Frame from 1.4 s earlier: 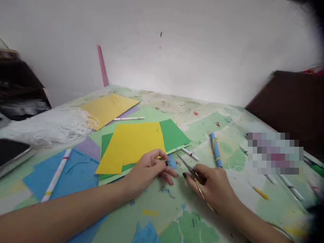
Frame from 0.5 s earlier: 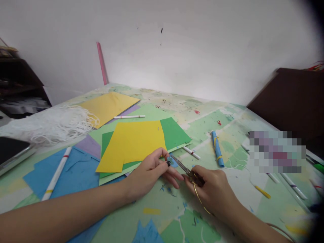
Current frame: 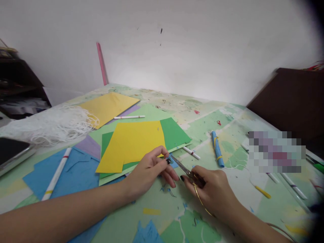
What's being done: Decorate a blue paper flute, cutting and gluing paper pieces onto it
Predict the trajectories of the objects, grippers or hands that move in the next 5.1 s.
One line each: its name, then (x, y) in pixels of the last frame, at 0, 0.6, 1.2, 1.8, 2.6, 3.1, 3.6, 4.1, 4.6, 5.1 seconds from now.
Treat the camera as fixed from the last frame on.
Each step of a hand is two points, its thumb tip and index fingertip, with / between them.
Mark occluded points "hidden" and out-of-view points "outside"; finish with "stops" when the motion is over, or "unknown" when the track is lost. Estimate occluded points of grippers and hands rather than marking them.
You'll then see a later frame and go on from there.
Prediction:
gold-handled scissors: (191, 175) (190, 176) (191, 175) (190, 175) (191, 176) (192, 176) (191, 176) (191, 177) (194, 170) (194, 168)
left hand: (170, 161)/(167, 160) (172, 161)/(169, 161) (174, 161)/(169, 162) (174, 161)/(168, 162) (170, 160)/(168, 161) (168, 159)/(167, 159) (168, 161)/(167, 161) (169, 161)/(168, 160) (169, 164)/(171, 161) (168, 152)/(172, 157)
right hand: (186, 177)/(199, 187) (188, 178)/(198, 189) (187, 177)/(195, 187) (187, 177)/(196, 189) (188, 178)/(199, 187) (188, 179)/(200, 188) (191, 182)/(199, 188) (191, 181)/(199, 188) (189, 170)/(201, 181) (189, 168)/(199, 180)

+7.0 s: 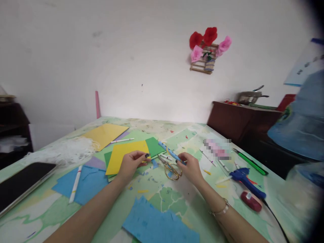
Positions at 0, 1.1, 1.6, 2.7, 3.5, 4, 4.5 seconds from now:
blue paper flute: (171, 153) (162, 160) (161, 163) (156, 163) (167, 168) (168, 174) (169, 177)
blue hot glue gun: (246, 180) (246, 180) (246, 180) (246, 180) (240, 173) (224, 163) (205, 152)
left hand: (149, 154)/(148, 155) (145, 153)/(143, 153) (146, 153)/(144, 154) (150, 157)/(149, 156) (152, 162)/(151, 160) (152, 167)/(153, 165) (154, 168)/(155, 167)
right hand: (180, 161)/(178, 160) (172, 165)/(171, 163) (168, 170)/(167, 167) (165, 170)/(163, 176) (235, 172)/(237, 173) unknown

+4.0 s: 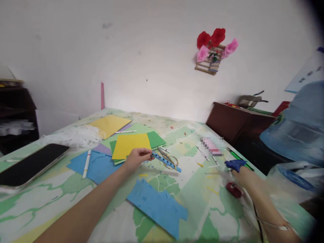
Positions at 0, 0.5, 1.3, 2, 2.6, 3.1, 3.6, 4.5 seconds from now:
blue paper flute: (166, 162) (167, 164) (165, 164) (166, 164) (163, 161) (163, 160) (160, 158) (161, 159)
blue hot glue gun: (215, 159) (194, 144) (179, 160) (181, 159) stops

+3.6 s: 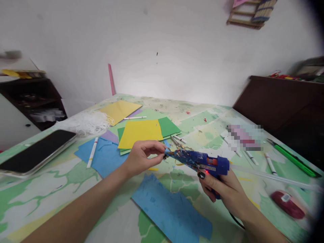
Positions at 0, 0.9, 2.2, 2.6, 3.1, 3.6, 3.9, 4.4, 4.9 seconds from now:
blue paper flute: (172, 154) (173, 155) (172, 155) (174, 156) (170, 156) (180, 163) (180, 168) (181, 167) (171, 157)
blue hot glue gun: (208, 165) (209, 166) hidden (209, 181) (190, 187) (243, 179) outside outside outside

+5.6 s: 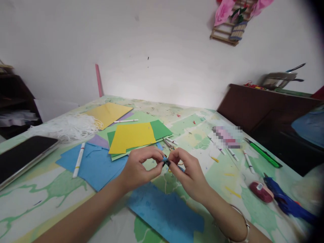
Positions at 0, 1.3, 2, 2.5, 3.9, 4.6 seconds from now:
blue paper flute: (166, 161) (169, 158) (169, 158) (169, 156) stops
left hand: (162, 163)/(163, 164) (158, 153)/(158, 153) (157, 152)/(157, 154) (158, 155)/(158, 147) (154, 146)/(152, 146) (152, 146)/(151, 145)
right hand: (172, 162)/(171, 165) (170, 164)/(163, 157) (170, 164)/(163, 157) (169, 163)/(165, 157) (169, 161)/(166, 161) (169, 162)/(166, 160)

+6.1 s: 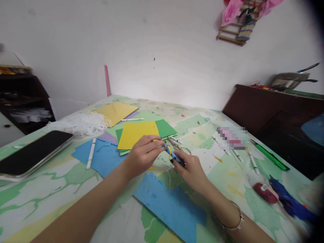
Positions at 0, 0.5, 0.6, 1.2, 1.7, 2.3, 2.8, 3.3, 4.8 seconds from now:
left hand: (160, 153)/(168, 152) (161, 153)/(166, 152) (162, 153)/(166, 152) (162, 153)/(166, 152) (162, 153)/(167, 151) (162, 150)/(167, 144) (162, 150)/(168, 148) (161, 150)/(166, 149) (161, 147)/(157, 140)
right hand: (174, 161)/(170, 158) (174, 161)/(171, 161) (174, 161)/(171, 162) (174, 161)/(173, 165) (174, 161)/(173, 165) (176, 159)/(171, 158) (174, 161)/(171, 161) (174, 162)/(172, 164) (173, 162)/(171, 164)

